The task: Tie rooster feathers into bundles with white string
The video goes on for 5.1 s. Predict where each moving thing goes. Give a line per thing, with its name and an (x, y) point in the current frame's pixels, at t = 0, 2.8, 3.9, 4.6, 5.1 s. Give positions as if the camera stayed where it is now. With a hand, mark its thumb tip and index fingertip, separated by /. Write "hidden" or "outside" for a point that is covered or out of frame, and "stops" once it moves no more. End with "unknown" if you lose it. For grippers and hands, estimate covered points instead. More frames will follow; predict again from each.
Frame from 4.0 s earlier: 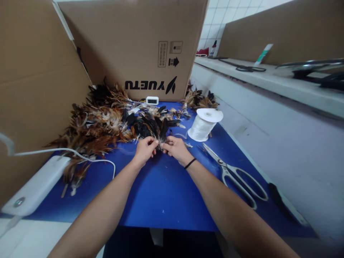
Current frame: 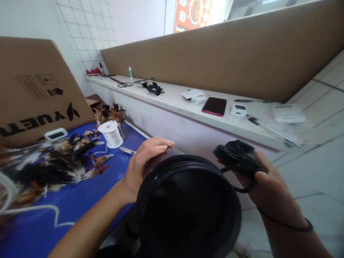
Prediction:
black drinking bottle: (188, 208) (174, 168) (166, 164) (162, 153) (167, 142)
black bottle lid with loop strap: (239, 158) hidden (176, 147) (168, 131) (172, 113)
left hand: (167, 170)/(168, 148) (183, 195)/(167, 152) (174, 182)/(157, 151) (173, 169)/(154, 142) (168, 163)/(148, 135)

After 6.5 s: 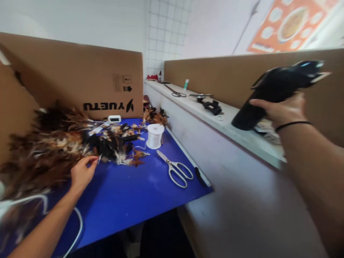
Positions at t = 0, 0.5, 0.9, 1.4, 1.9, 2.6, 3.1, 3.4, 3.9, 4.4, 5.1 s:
left hand: (95, 161)/(97, 160) (107, 159)/(108, 155) (112, 148)/(107, 147) (105, 155)/(102, 153) (111, 155)/(110, 154) (118, 158)/(118, 162) stops

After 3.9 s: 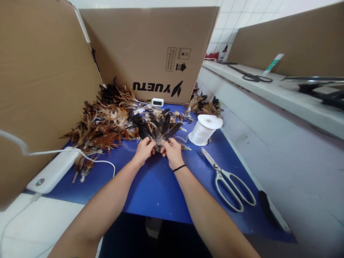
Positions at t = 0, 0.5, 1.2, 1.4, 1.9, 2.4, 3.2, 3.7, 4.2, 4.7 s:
left hand: (155, 143)/(155, 145) (157, 143)/(155, 146) (158, 143)/(156, 147) (158, 143)/(158, 146) (162, 145)/(159, 147) (164, 147)/(160, 150) (161, 147)/(159, 147) (161, 144)/(158, 147) (161, 145)/(160, 148) (162, 146)/(161, 151)

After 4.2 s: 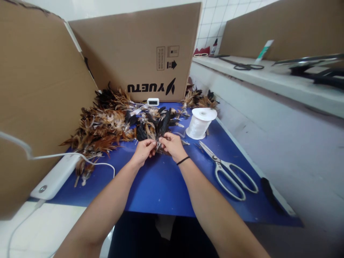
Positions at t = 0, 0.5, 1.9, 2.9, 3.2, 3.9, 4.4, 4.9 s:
left hand: (158, 143)/(158, 146) (159, 143)/(159, 148) (157, 142)/(157, 144) (158, 143)/(157, 146) (159, 144)/(158, 147) (155, 139)/(154, 141) (152, 137)/(152, 139) (159, 141)/(159, 144)
right hand: (159, 139)/(163, 141) (159, 139)/(162, 141) (161, 134)/(163, 140) (161, 136)/(160, 136) (161, 138)/(160, 137) (174, 130)/(172, 128) (168, 140)/(169, 141) (171, 136)/(168, 137)

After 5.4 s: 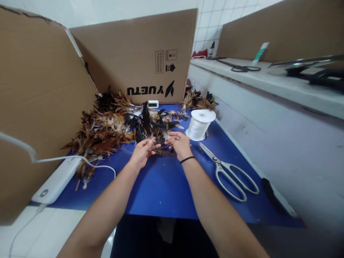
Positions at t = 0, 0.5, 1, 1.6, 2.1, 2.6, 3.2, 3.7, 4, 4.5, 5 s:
bunch of black rooster feathers: (150, 129) (147, 127) (150, 128) (154, 128) (154, 128) (155, 128) (157, 130) stops
left hand: (155, 140)/(154, 142) (151, 138)/(150, 139) (154, 140)/(155, 143) (158, 144)/(159, 147) (158, 143)/(159, 146) (157, 142)/(156, 145) (160, 145)/(159, 149) (158, 146)/(158, 147) (157, 144)/(158, 147) (156, 142)/(156, 143) (157, 144)/(157, 143)
right hand: (167, 137)/(169, 135) (163, 141)/(161, 138) (155, 144)/(155, 143) (156, 151)/(157, 146) (156, 151)/(157, 145) (160, 143)/(160, 141) (157, 144)/(162, 145) (159, 140)/(164, 144) (160, 136)/(163, 138) (163, 133)/(163, 138) (163, 134)/(164, 141)

